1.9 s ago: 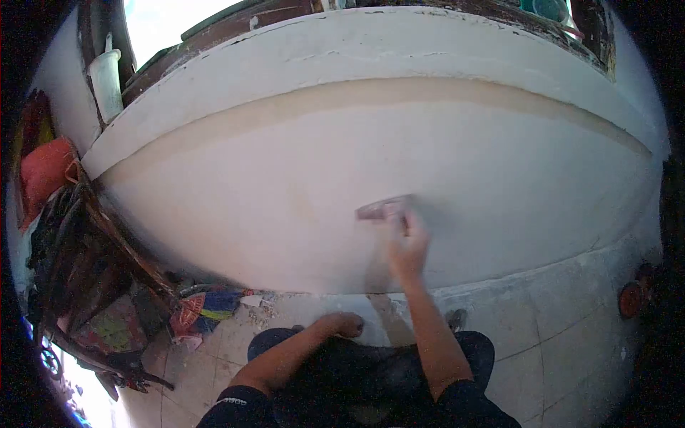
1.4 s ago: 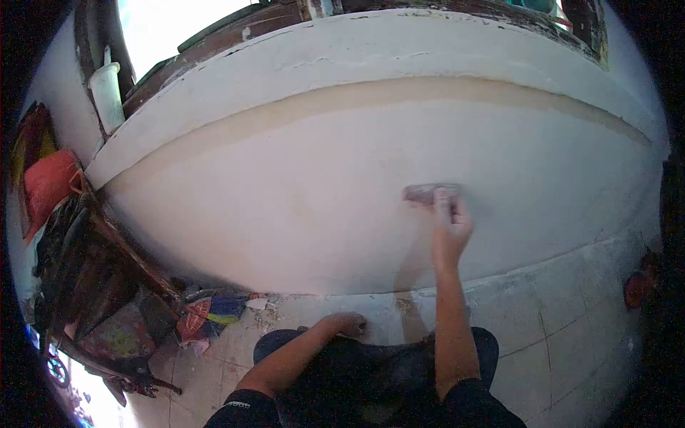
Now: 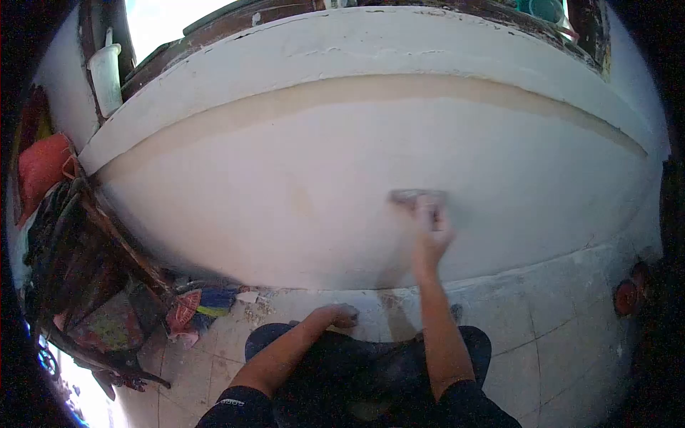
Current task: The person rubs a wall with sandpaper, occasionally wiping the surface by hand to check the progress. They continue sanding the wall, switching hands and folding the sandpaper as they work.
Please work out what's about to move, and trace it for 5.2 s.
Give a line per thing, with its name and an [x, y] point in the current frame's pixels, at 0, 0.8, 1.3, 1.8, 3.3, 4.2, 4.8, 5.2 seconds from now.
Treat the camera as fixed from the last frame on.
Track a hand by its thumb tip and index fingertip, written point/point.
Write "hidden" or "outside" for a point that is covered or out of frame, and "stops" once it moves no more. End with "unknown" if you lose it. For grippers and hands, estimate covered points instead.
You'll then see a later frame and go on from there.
folded reddish-brown sandpaper: [417, 198] [418, 199] [382, 209] [402, 198] [391, 199] [415, 197] [401, 203] [388, 207]
left hand: [350, 321]/[349, 320] [353, 320]/[352, 317] [354, 326]/[351, 323] [355, 326]/[350, 322] [249, 18]/[221, 11] [234, 23]/outside [236, 24]/outside [240, 28]/outside
right hand: [426, 198]/[417, 202] [428, 197]/[419, 202] [402, 204]/[398, 206] [399, 199]/[399, 201] [398, 202]/[398, 205] [417, 195]/[410, 198] [403, 201]/[397, 203] [396, 200]/[389, 203]

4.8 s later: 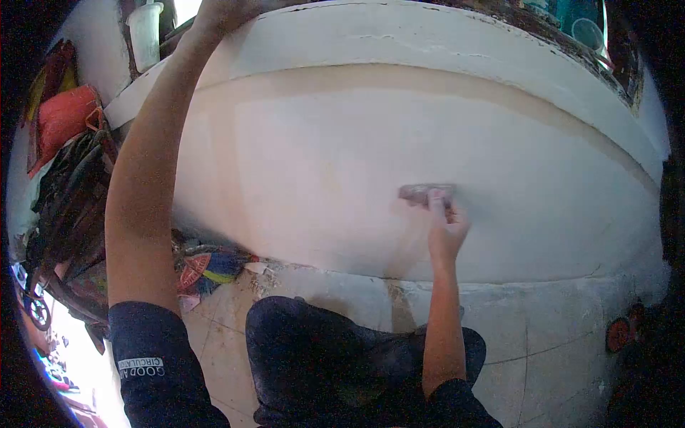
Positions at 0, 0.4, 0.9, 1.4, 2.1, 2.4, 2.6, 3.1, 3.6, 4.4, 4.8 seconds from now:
folded reddish-brown sandpaper: [427, 194] [415, 195] [409, 200] [418, 201] [427, 199] [463, 193] [411, 205] [436, 196] [469, 196] [457, 191] [464, 192]
left hand: outside [297, 1]/outside outside outside [370, 322]/[371, 318] [369, 319]/[371, 317] [370, 322]/[371, 318] [367, 323]/[369, 317] [367, 322]/[371, 316] [365, 323]/[370, 319] [370, 322]/[374, 319]
right hand: [430, 191]/[423, 194] [424, 190]/[416, 192] [418, 198]/[418, 202] [427, 195]/[420, 200] [433, 199]/[429, 200] [460, 191]/[454, 191] [429, 200]/[425, 204] [439, 193]/[436, 193] [469, 193]/[461, 193] [458, 191]/[451, 190] [464, 186]/[454, 184]

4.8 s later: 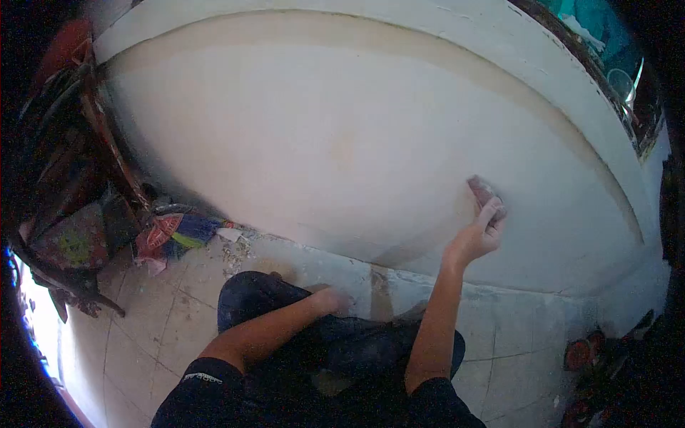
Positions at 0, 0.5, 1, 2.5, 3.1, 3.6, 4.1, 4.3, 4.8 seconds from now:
folded reddish-brown sandpaper: [486, 195] [463, 190] [424, 192] [475, 196] [455, 201] [449, 189] [488, 195] [481, 193] [447, 186]
right hand: [487, 190]/[476, 185] [479, 193]/[472, 189] [434, 189]/[427, 193] [486, 193]/[476, 194] [460, 192]/[459, 195] [440, 185]/[449, 180] [475, 190]/[489, 177] [466, 197]/[475, 180] [430, 197]/[437, 174]

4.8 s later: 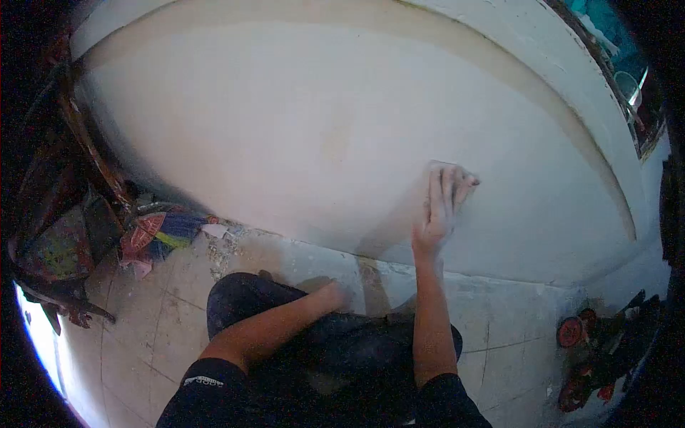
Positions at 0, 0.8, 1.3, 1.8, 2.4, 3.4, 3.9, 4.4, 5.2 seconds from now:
folded reddish-brown sandpaper: [449, 181] [450, 179] [456, 177] [485, 177] [526, 204] [451, 181] [464, 179] [511, 201] [445, 182]
right hand: [430, 193]/[439, 169] [443, 192]/[464, 171] [432, 191]/[443, 166] [457, 185]/[468, 160] [517, 198]/[535, 185] [430, 194]/[441, 166] [436, 194]/[453, 169] [496, 196]/[516, 185] [416, 193]/[429, 170]

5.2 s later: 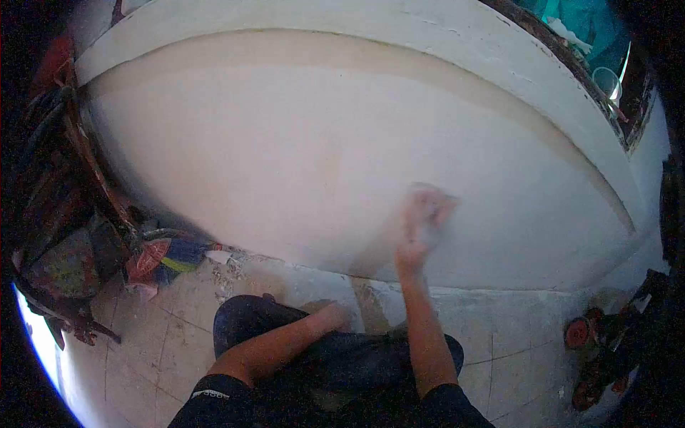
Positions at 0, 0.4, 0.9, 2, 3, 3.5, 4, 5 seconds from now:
folded reddish-brown sandpaper: [431, 202] [508, 214] [453, 193] [442, 196] [505, 202] [486, 198] [426, 197] [489, 208]
right hand: [405, 214]/[416, 192] [489, 208]/[508, 192] [437, 212]/[441, 189] [433, 218]/[435, 194] [485, 207]/[497, 189] [467, 208]/[480, 187] [411, 216]/[420, 191] [446, 206]/[493, 203]

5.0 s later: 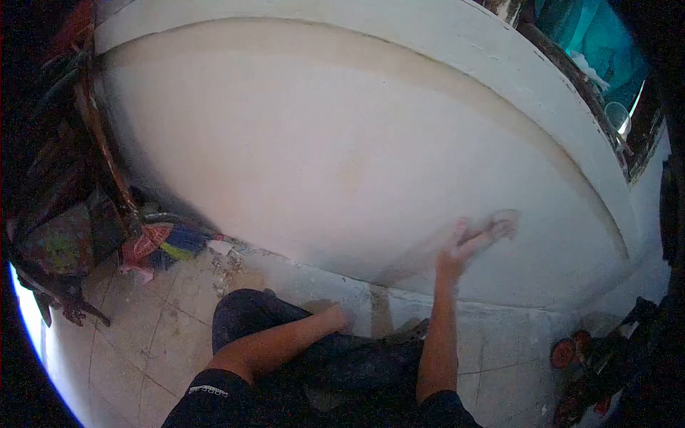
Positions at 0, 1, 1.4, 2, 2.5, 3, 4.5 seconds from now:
folded reddish-brown sandpaper: [500, 224] [497, 197] [443, 239] [476, 238] [461, 224] [476, 199] [382, 262]
left hand: [347, 321]/[349, 316] [346, 321]/[347, 317] [346, 323]/[344, 320] [352, 321]/[352, 315] [352, 320]/[353, 316] [352, 323]/[353, 316] [375, 269]/[376, 258]
right hand: [460, 218]/[504, 220] [444, 188]/[503, 190] [403, 232]/[451, 230] [448, 229]/[485, 232] [422, 223]/[461, 212] [440, 201]/[484, 189] [393, 264]/[387, 261]

